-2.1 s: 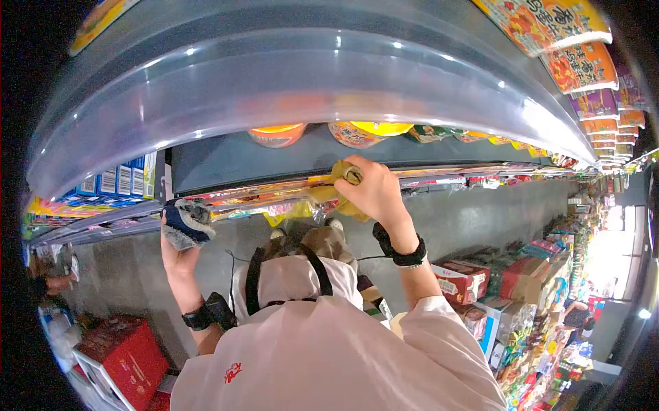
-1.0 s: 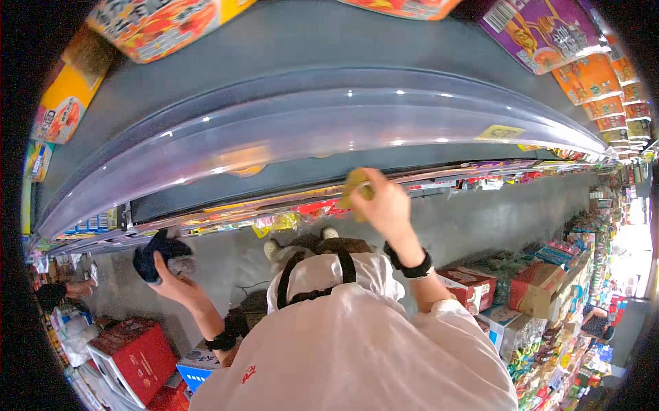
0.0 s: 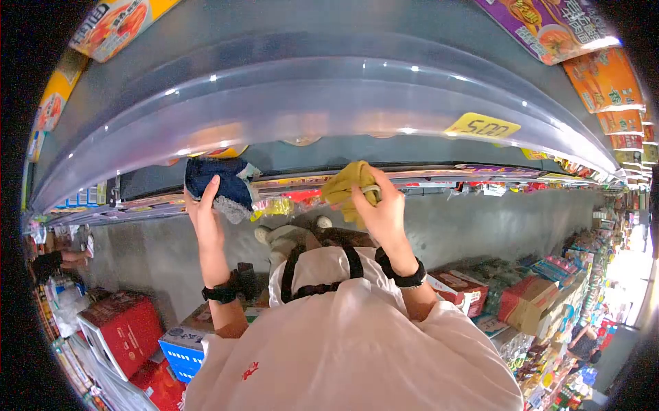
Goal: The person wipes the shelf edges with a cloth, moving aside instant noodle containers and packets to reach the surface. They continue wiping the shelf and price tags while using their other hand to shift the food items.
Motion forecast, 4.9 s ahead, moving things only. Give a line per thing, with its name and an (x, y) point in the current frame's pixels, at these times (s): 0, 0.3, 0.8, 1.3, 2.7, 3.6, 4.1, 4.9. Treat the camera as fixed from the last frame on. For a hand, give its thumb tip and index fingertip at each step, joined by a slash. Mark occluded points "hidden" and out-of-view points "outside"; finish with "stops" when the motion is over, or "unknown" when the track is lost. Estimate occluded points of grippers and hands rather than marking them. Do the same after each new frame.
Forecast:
mustard yellow cloth: (348, 189) (325, 173) (363, 176) (455, 174) (417, 163) (418, 154) (420, 151) (496, 211)
left hand: (214, 178)/(196, 166) (215, 178)/(197, 166) (216, 181)/(200, 168) (217, 181)/(197, 167) (215, 183)/(196, 171) (217, 183)/(199, 168) (218, 183)/(200, 166) (223, 191)/(203, 171)
right hand: (351, 188)/(365, 164) (326, 166)/(338, 149) (374, 159)/(384, 159) (482, 160)/(471, 143) (425, 158)/(426, 147) (424, 151)/(425, 138) (411, 125)/(412, 113) (530, 219)/(524, 201)

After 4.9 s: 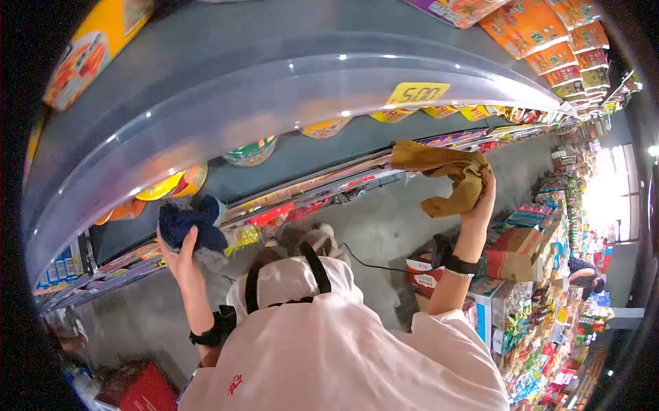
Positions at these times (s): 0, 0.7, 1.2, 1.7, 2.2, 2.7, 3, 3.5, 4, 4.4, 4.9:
mustard yellow cloth: (453, 175) (507, 167) (459, 130) (463, 126) (498, 152) (448, 172) (449, 151) (430, 134) (443, 137) (445, 132) (450, 136)
navy and gray cloth: (196, 230) (345, 168) (340, 166) (338, 165) (338, 166) (334, 166) (336, 167) (337, 166) (339, 165) (339, 164) (334, 171)
left hand: (192, 228)/(168, 213) (354, 180)/(322, 147) (343, 163)/(314, 140) (341, 158)/(312, 138) (339, 158)/(313, 138) (337, 159)/(309, 139) (340, 160)/(309, 143) (340, 159)/(310, 142) (340, 159)/(314, 142) (341, 156)/(313, 139) (336, 160)/(295, 143)
right hand: (488, 172)/(477, 158) (516, 165)/(522, 152) (459, 126)/(456, 114) (460, 131)/(454, 123) (528, 146)/(519, 133) (464, 159)/(447, 153) (458, 151)/(457, 135) (424, 150)/(430, 125) (439, 138)/(445, 120) (437, 148)/(442, 127) (448, 141)/(456, 121)

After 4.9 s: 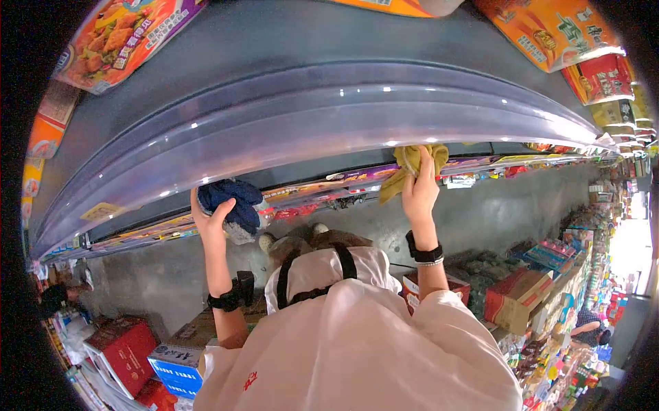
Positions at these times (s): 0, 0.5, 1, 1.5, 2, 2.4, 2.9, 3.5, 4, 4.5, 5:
mustard yellow cloth: (412, 166) (416, 158) (425, 158) (429, 160) (430, 159) (429, 158) (425, 158) (444, 195) (346, 234) (382, 226) (371, 145)
navy and gray cloth: (233, 206) (246, 209) (389, 176) (371, 161) (298, 175) (324, 177) (291, 181) (265, 299) (309, 290) (343, 290) (330, 221)
left hand: (229, 197)/(201, 175) (251, 212)/(214, 180) (366, 175)/(401, 149) (361, 165)/(369, 140) (286, 179)/(296, 155) (314, 181)/(320, 157) (276, 189)/(285, 163) (249, 284)/(255, 220) (303, 281)/(313, 233) (346, 290)/(358, 239) (335, 223)/(343, 186)
right hand: (410, 172)/(422, 146) (408, 170)/(421, 146) (410, 174)/(424, 151) (410, 172)/(426, 151) (409, 173)/(424, 152) (407, 172)/(423, 152) (406, 170)/(423, 149) (450, 206)/(466, 181) (339, 274)/(368, 221) (391, 223)/(403, 196) (361, 155)/(367, 141)

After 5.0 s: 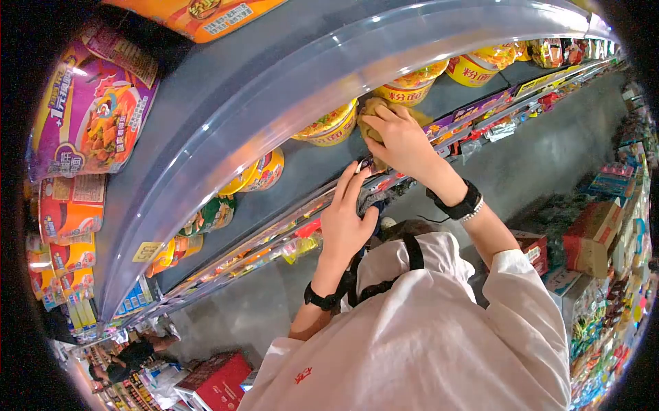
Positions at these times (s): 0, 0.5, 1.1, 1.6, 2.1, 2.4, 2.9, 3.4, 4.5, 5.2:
mustard yellow cloth: (377, 121) (377, 135) (387, 123) (437, 131) (456, 106) (473, 177) (423, 174) (405, 169) (402, 163) (401, 171)
navy and gray cloth: (364, 206) (365, 200) (366, 196) (363, 200) (364, 198) (361, 198) (342, 257) (337, 268) (346, 265) (351, 299)
left hand: (370, 206)/(365, 169) (371, 204)/(363, 168) (365, 195)/(361, 165) (368, 201)/(363, 170) (366, 204)/(362, 172) (364, 206)/(359, 170) (332, 252)/(329, 237) (327, 265)/(323, 254) (336, 260)/(333, 251) (341, 292)/(338, 284)
right hand: (373, 135)/(372, 119) (377, 131)/(369, 120) (378, 144)/(373, 140) (431, 116)/(420, 111) (464, 73)/(454, 67) (507, 138)/(478, 135) (433, 158)/(426, 154) (399, 168)/(402, 161) (404, 168)/(399, 161) (406, 168)/(396, 157)

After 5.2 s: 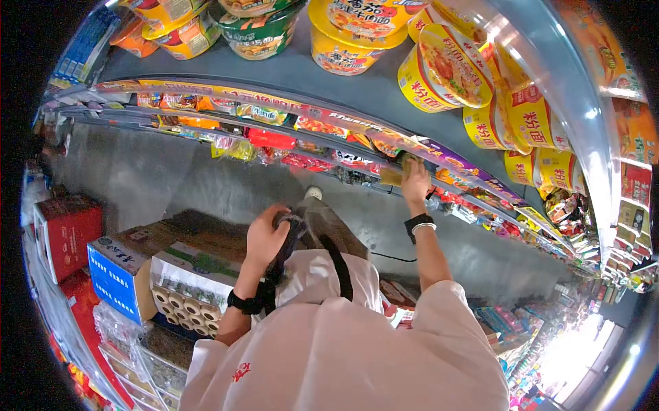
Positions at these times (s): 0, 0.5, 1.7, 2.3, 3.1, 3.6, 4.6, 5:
mustard yellow cloth: (402, 171) (398, 171) (393, 169) (365, 170) (334, 155) (385, 172) (405, 177) (420, 185)
navy and gray cloth: (288, 236) (292, 250) (358, 241) (321, 227) (319, 222) (330, 224) (374, 190) (374, 185)
left hand: (285, 223)/(286, 213) (286, 237)/(286, 228) (357, 228)/(351, 223) (313, 215)/(309, 209) (314, 212)/(310, 206) (324, 212)/(321, 205) (376, 179)/(370, 148) (376, 180)/(368, 150)
right hand: (407, 172)/(410, 158) (396, 176)/(397, 161) (398, 176)/(398, 161) (372, 185)/(363, 167) (342, 159)/(337, 147) (391, 180)/(386, 166) (409, 187)/(407, 174) (425, 191)/(423, 180)

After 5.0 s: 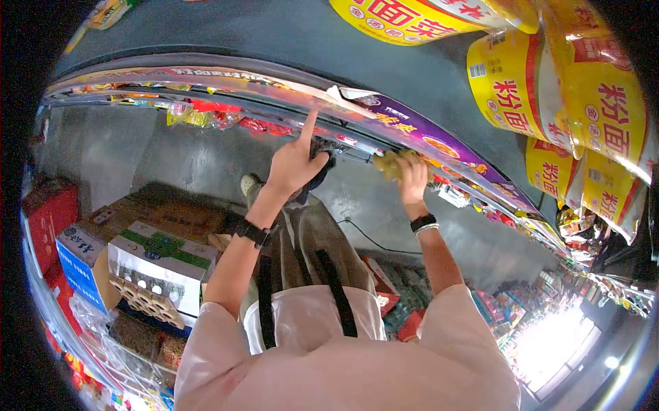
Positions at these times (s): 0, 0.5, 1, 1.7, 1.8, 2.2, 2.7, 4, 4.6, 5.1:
mustard yellow cloth: (394, 164) (393, 164) (397, 167) (398, 165) (403, 171) (414, 187) (402, 176) (394, 159) (422, 175) (440, 205)
navy and gray cloth: (317, 167) (336, 175) (343, 171) (344, 166) (348, 167) (341, 166) (334, 162) stops
left hand: (321, 160)/(310, 115) (328, 152)/(323, 132) (336, 145)/(339, 138) (337, 135)/(334, 136) (340, 133)/(340, 137) (335, 134)/(347, 138) (325, 125)/(336, 131) (331, 125)/(343, 127) stops
right hand: (401, 173)/(398, 158) (408, 171)/(405, 160) (409, 174)/(408, 162) (413, 174)/(411, 162) (408, 182)/(412, 169) (428, 186)/(433, 177) (432, 174)/(423, 165) (394, 171)/(400, 151) (421, 193)/(427, 174) (451, 198)/(446, 193)

